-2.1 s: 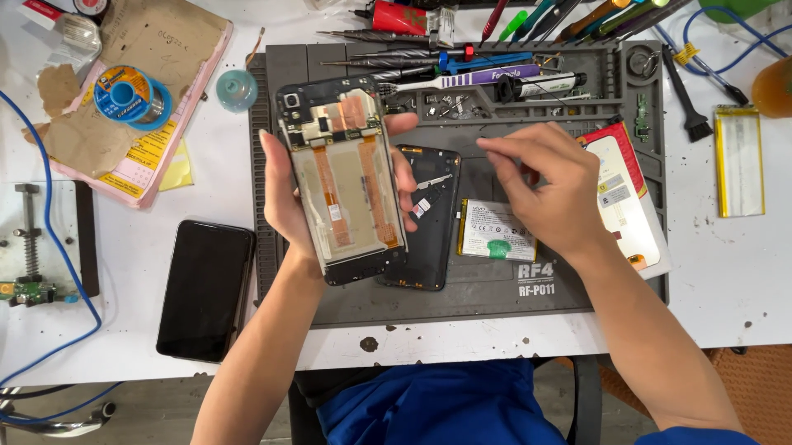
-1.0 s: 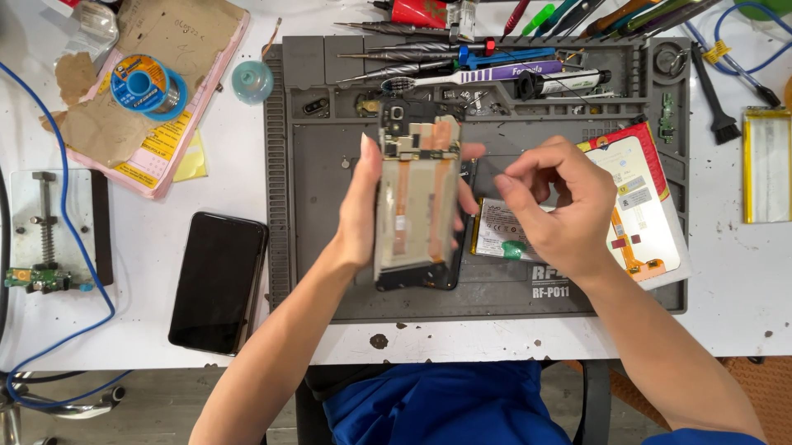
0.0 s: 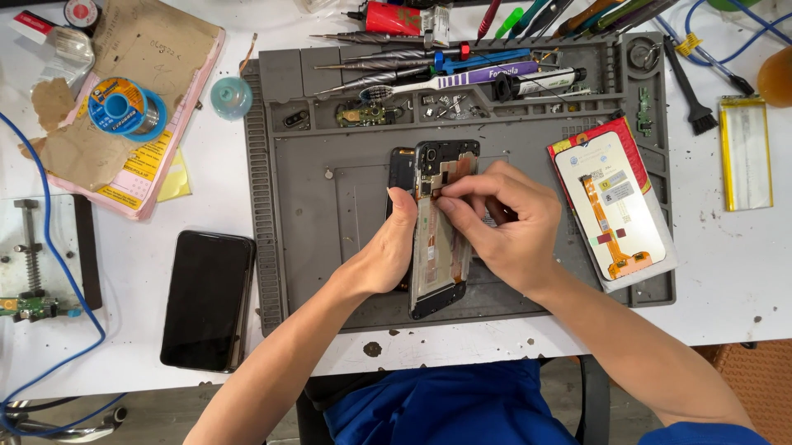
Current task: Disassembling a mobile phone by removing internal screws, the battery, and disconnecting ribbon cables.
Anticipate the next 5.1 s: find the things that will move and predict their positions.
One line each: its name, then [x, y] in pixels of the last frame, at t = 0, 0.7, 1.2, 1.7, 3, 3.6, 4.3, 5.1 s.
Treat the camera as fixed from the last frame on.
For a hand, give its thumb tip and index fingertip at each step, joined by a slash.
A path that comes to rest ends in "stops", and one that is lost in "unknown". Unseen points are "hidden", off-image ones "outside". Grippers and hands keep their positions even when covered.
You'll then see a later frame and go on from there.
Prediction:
opened phone chassis: [442, 227] [444, 224] [443, 230] [438, 228] [438, 208] [434, 205] [432, 195] [439, 198]
left hand: [402, 185]/[468, 164] [413, 189]/[480, 194] [425, 181]/[468, 152] [398, 185]/[470, 155] [462, 277]/[446, 163] [439, 290]/[445, 158] [436, 278]/[441, 145] [468, 245]/[437, 151]
right hand: [441, 197]/[447, 190] [447, 199]/[451, 197] [439, 207]/[447, 206] [450, 208]/[452, 210] [449, 241]/[460, 250] [440, 256]/[452, 252] [434, 249]/[443, 241] [463, 220]/[463, 235]

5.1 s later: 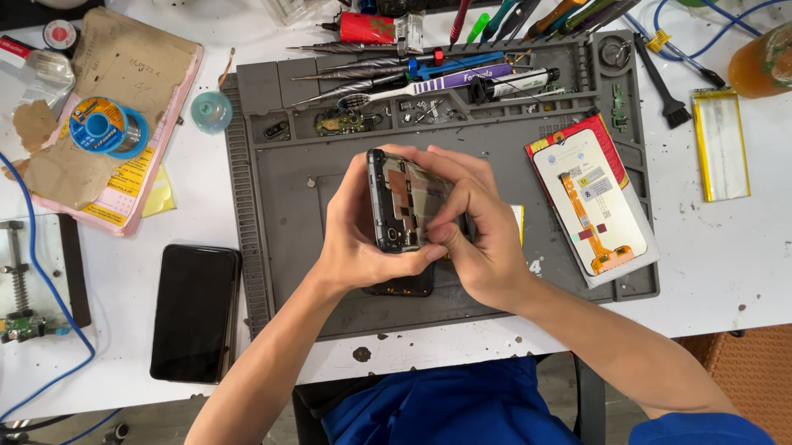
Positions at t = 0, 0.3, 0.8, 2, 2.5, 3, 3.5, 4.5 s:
opened phone chassis: [411, 201] [418, 211] [396, 198] [393, 202] [376, 191] [391, 188] [401, 201] [410, 206]
left hand: [441, 247]/[407, 156] [443, 257]/[407, 164] [374, 231]/[402, 135] [394, 259]/[395, 151] [352, 221]/[393, 141] [381, 231]/[405, 138] [383, 240]/[419, 147] [396, 256]/[427, 156]
right hand: [433, 222]/[437, 237] [449, 193]/[453, 200] [462, 190]/[431, 183] [450, 192]/[458, 199] [436, 199]/[452, 200] [440, 213]/[414, 181] [431, 203]/[439, 205] [425, 197]/[442, 187]

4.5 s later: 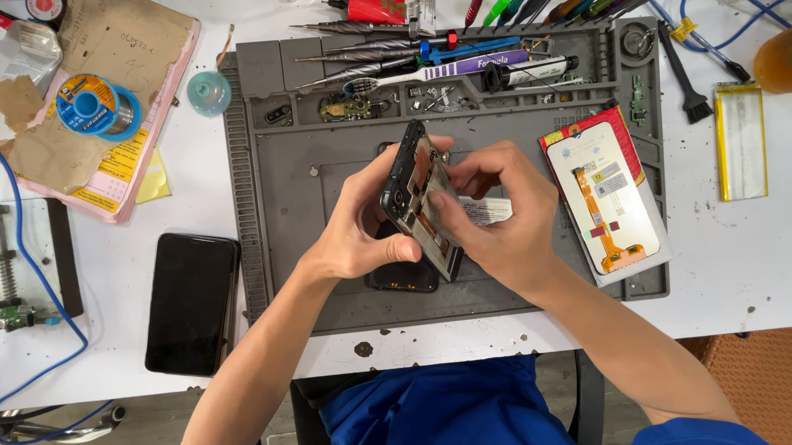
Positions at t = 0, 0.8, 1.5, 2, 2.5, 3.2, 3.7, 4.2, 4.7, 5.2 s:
opened phone chassis: [423, 200] [418, 204] [405, 193] [399, 190] [399, 192] [405, 192] [409, 196] [403, 195] [400, 199] [396, 193]
left hand: [410, 254]/[442, 147] [404, 243]/[444, 153] [385, 218]/[433, 148] [376, 221]/[425, 140] [379, 223]/[431, 145] [386, 227]/[431, 136] [390, 231]/[431, 143] [385, 227]/[434, 156] [372, 221]/[423, 141] [370, 226]/[424, 140]
right hand: [438, 190]/[457, 180] [432, 196]/[449, 199] [438, 192]/[427, 188] [427, 224]/[438, 170] [432, 231]/[451, 224] [437, 212]/[442, 214] [429, 194]/[441, 198] [441, 197]/[454, 218] [439, 219]/[444, 206] [423, 226]/[450, 204]

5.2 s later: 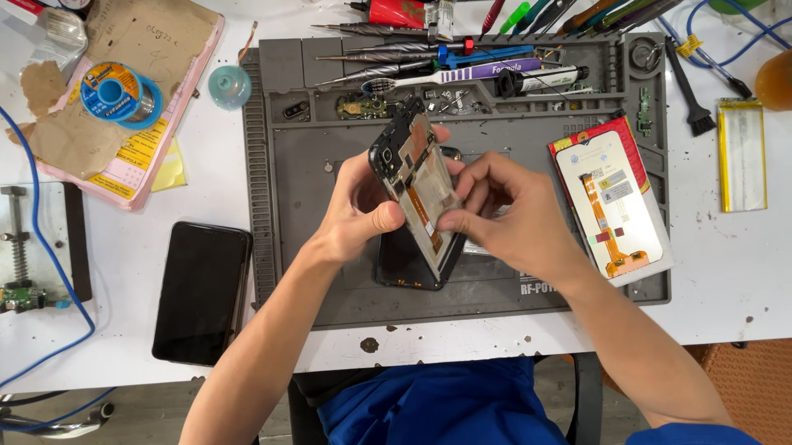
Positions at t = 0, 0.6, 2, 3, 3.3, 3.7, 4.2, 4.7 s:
opened phone chassis: [418, 188] [424, 206] [440, 206] [439, 215] [429, 210] [431, 209] [432, 199] [428, 193]
left hand: [397, 215]/[444, 139] [403, 215]/[433, 169] [418, 222]/[464, 152] [402, 206]/[456, 182] [389, 176]/[455, 165] [397, 188]/[454, 172] [412, 215]/[454, 142] [408, 206]/[445, 133]
right hand: [436, 224]/[464, 204] [433, 240]/[448, 166] [442, 208]/[473, 184] [453, 224]/[483, 128] [447, 214]/[478, 148] [445, 193]/[450, 175] [444, 210]/[446, 203] [457, 214]/[473, 162]

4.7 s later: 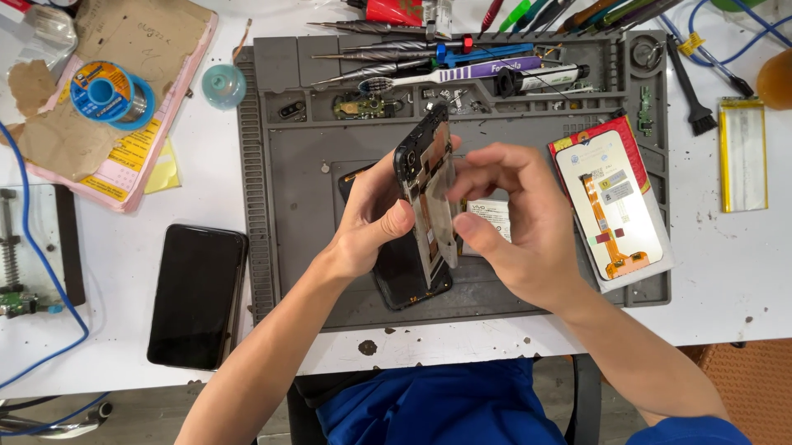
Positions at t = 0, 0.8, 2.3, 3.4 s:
opened phone chassis: [427, 195] [433, 198] [379, 162] [380, 160]
left hand: [408, 210]/[445, 135] [416, 208]/[447, 134] [394, 150]/[382, 126] [397, 157]/[378, 138]
right hand: [457, 217]/[473, 164] [444, 186]/[459, 189] [429, 208]/[428, 199] [421, 224]/[444, 223]

